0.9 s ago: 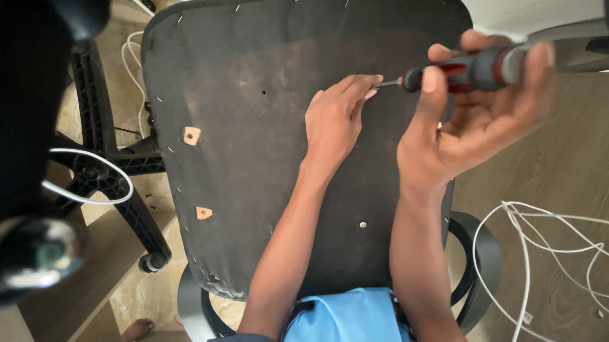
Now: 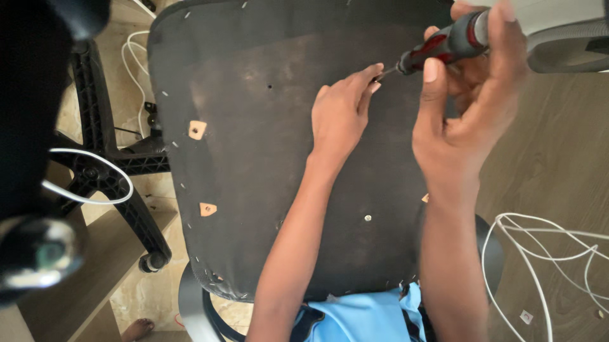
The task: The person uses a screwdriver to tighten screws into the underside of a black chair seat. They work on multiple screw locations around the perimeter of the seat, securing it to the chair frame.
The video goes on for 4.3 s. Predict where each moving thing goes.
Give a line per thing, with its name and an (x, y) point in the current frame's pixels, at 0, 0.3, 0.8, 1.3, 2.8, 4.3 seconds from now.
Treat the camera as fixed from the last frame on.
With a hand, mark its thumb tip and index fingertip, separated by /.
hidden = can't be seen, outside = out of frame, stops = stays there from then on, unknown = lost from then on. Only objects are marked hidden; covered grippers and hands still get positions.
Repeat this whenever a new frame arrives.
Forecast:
red and grey screwdriver: (440, 48) (447, 47) (459, 64) (461, 67) (451, 85) (455, 94)
black chair seat: (306, 141) (313, 145) (317, 151) stops
small black screw: (375, 80) (380, 81) (382, 89) (380, 94) stops
left hand: (375, 84)/(378, 67) (382, 104)/(381, 68) (384, 108)/(381, 68) (383, 109)/(382, 74) (392, 98)/(387, 77) (386, 94)/(394, 79)
right hand: (431, 86)/(493, 39) (434, 78)/(502, 36) (453, 94)/(517, 52) (455, 98)/(520, 60) (443, 103)/(509, 73) (449, 103)/(519, 87)

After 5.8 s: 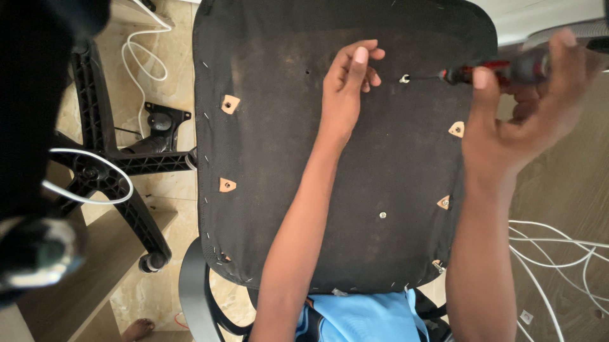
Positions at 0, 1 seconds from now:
right hand: (478, 82)/(560, 51) (472, 81)/(542, 64)

